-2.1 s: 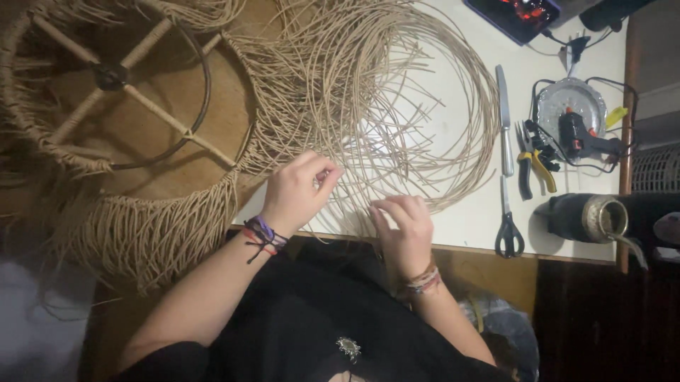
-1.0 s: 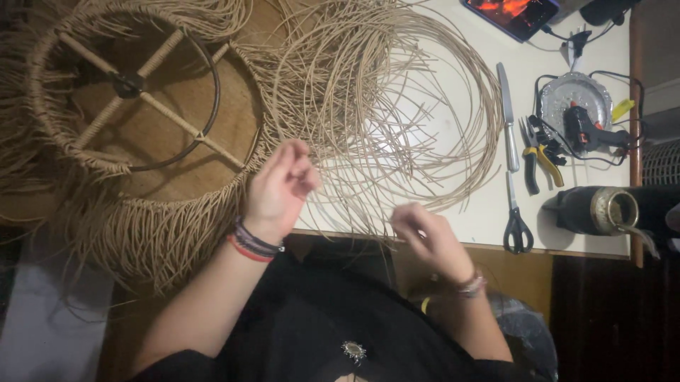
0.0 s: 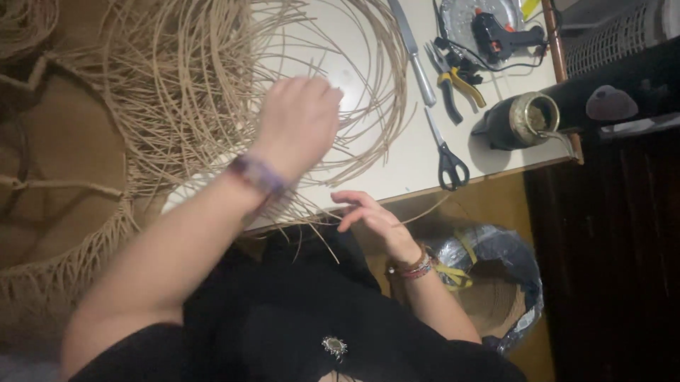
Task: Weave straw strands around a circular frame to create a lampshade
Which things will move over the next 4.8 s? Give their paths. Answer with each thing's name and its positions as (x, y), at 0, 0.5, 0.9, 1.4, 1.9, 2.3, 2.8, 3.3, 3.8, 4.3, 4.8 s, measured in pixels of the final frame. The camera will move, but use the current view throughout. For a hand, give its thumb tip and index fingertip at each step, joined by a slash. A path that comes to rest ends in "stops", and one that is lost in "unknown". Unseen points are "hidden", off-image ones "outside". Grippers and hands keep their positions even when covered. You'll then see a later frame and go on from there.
tan straw strand: (356, 221) (408, 157) (311, 223) (125, 330) outside (178, 358) (173, 294) (206, 295) (149, 301) (148, 302) (128, 320)
left hand: (335, 104)/(334, 114) (347, 71)/(357, 69) (320, 125)/(306, 131) (224, 247)/(234, 217) (161, 313)/(208, 314) (103, 287)/outside (64, 342)/(94, 317) (208, 316)/(190, 271) (55, 349)/(85, 326) (63, 362)/(75, 352) outside/(74, 356)
right hand: (368, 217)/(340, 232) (383, 191)/(366, 206) (363, 170)/(328, 155) (277, 236)/(265, 264) (204, 328)/(230, 350) (193, 289)/(207, 294) (265, 266)/(283, 264) (214, 293)/(220, 285) (254, 254)/(261, 259) (278, 242)/(282, 243) (240, 247)/(245, 244)

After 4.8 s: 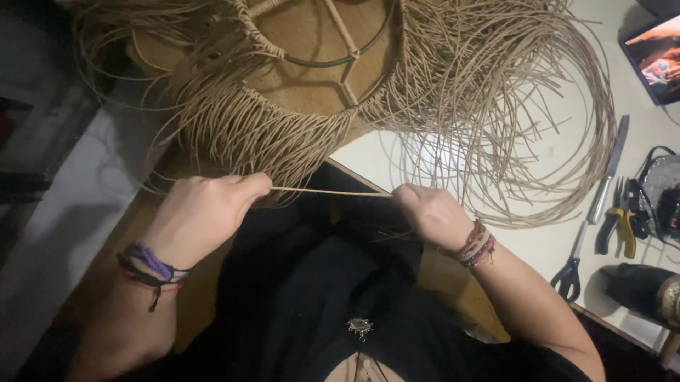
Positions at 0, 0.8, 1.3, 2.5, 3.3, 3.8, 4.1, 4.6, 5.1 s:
tan straw strand: (308, 190) (273, 68) (320, 74) (338, 80) (321, 97) (331, 80) (287, 109) (324, 81) (323, 61)
left hand: (255, 193)/(277, 185) (317, 123)/(314, 79) (321, 98)/(324, 89) (358, 54)/(356, 29) (278, 127)/(305, 107) (328, 99)/(327, 86) (199, 104)/(178, 125) (281, 31)/(309, 80) outside/(259, 6)
right hand: (403, 204)/(404, 205) (334, 37)/(330, 50) (337, 76)/(369, 24) (342, 101)/(344, 94) (342, 97)/(337, 91) (340, 98)/(330, 94) (341, 99)/(332, 96) (335, 95)/(332, 90) (337, 99)/(344, 112)

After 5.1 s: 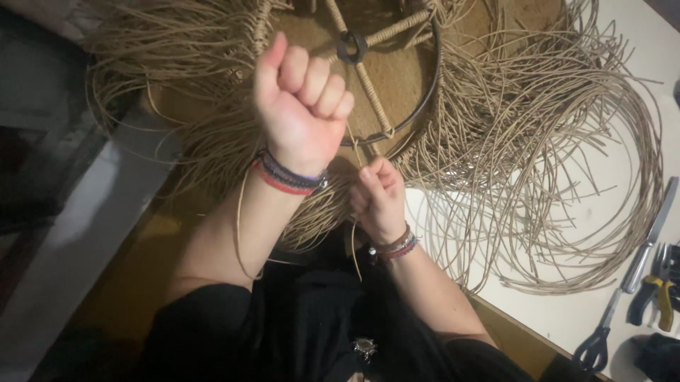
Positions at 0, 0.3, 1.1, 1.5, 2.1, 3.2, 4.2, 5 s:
tan straw strand: (354, 143) (353, 149) (300, 141) (273, 179) (236, 165) hidden hidden hidden
tan straw strand: hidden hidden hidden hidden hidden (496, 265) (456, 304) (364, 354)
left hand: (280, 37)/(287, 95) (274, 70)/(290, 127) (345, 164)/(325, 189) (311, 189)/(291, 200) (226, 200)/(256, 192) (463, 201)/(473, 218) (426, 318)/(417, 325) (412, 306)/(411, 300)
right hand: (364, 171)/(371, 182) (358, 165)/(362, 176) (341, 148)/(344, 139) (323, 145)/(348, 145) (329, 158)/(340, 134) (535, 280)/(533, 272) (540, 244)/(526, 246) (459, 290)/(438, 291)

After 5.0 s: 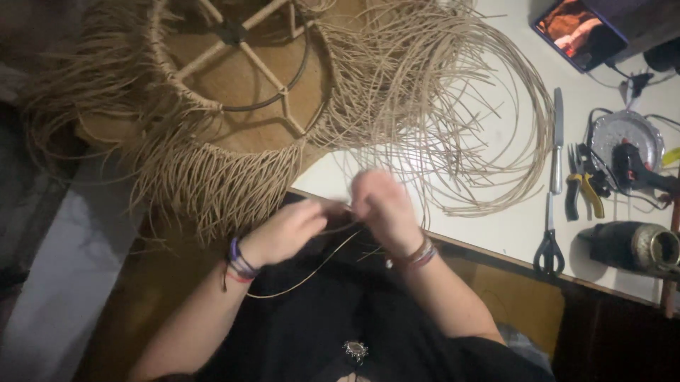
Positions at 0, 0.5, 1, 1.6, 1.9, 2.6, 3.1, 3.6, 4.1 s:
tan straw strand: (308, 276) (255, 284) (299, 273) (290, 274) (269, 284) (287, 216) (351, 221) (320, 223) (303, 212)
left hand: (340, 225)/(344, 226) (208, 115)/(234, 116) (328, 199)/(324, 220) (319, 185)/(326, 207) (267, 162)/(279, 150) (212, 209)/(230, 203) (334, 231)/(337, 227) (265, 216)/(275, 216) (253, 215)/(261, 215)
right hand: (367, 191)/(359, 206) (321, 227)/(316, 239) (335, 179)/(323, 182) (319, 200)/(316, 214) (334, 206)/(328, 216) (404, 229)/(404, 233) (373, 223)/(366, 220) (389, 243)/(394, 248) (388, 231)/(392, 227)

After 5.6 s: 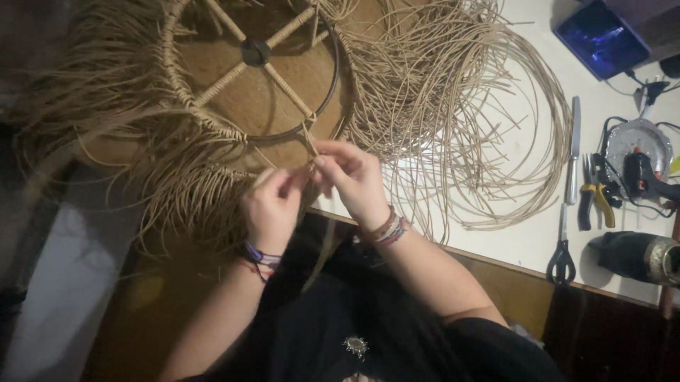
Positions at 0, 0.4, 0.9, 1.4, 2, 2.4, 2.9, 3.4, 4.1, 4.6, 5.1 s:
tan straw strand: (306, 143) (315, 159) (301, 150) (265, 202) (284, 168) (279, 144) (263, 139) (265, 150) (153, 189) (205, 219) (255, 203)
left hand: (304, 176)/(298, 180) (307, 146)/(312, 143) (226, 178)/(237, 103) (183, 201)/(189, 187) (227, 139)/(261, 174) (184, 59)/(199, 107) (198, 154)/(228, 189) (279, 169)/(269, 194) (123, 241)/(155, 255) (255, 269)/(254, 279) (407, 184)/(414, 183)
right hand: (318, 159)/(314, 144) (321, 162)/(324, 165) (314, 162)/(313, 158) (311, 161)/(301, 169) (292, 167)/(293, 158) (295, 164)/(310, 175) (290, 163)/(289, 177) (287, 147)/(278, 133) (250, 147)/(282, 147) (314, 198)/(303, 172) (424, 223)/(429, 222)

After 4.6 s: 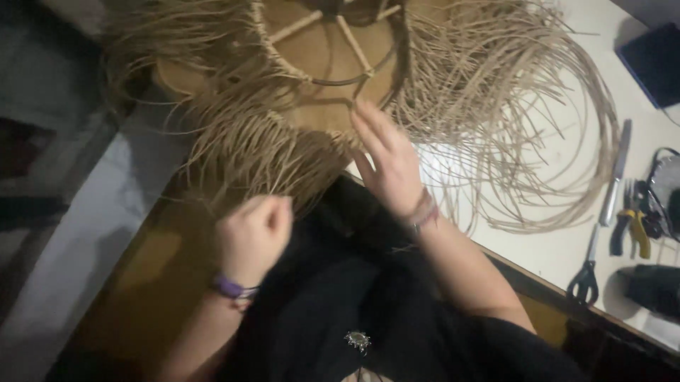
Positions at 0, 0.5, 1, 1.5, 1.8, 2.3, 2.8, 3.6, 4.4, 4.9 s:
tan straw strand: (250, 149) (297, 144) (297, 144) hidden hidden hidden hidden hidden hidden hidden
tan straw strand: hidden (447, 193) (429, 228) (388, 209) (392, 218) (442, 243) (459, 242) (395, 211) (419, 216) (376, 209)
left hand: (285, 202)/(282, 212) (442, 161)/(449, 162) (417, 137)/(414, 112) (351, 122)/(369, 124) (333, 135)/(347, 121) (552, 192)/(553, 194) (659, 189)/(651, 190) (546, 197)/(550, 193) (398, 151)/(391, 156) (466, 251)/(467, 239)
right hand: (354, 146)/(351, 114) (451, 204)/(456, 202) (497, 210)/(491, 195) (498, 247)/(490, 242) (532, 275)/(515, 290) (512, 257)/(497, 257) (527, 259)/(512, 264) (503, 211)/(488, 209) (503, 272)/(505, 280) (473, 251)/(467, 250)

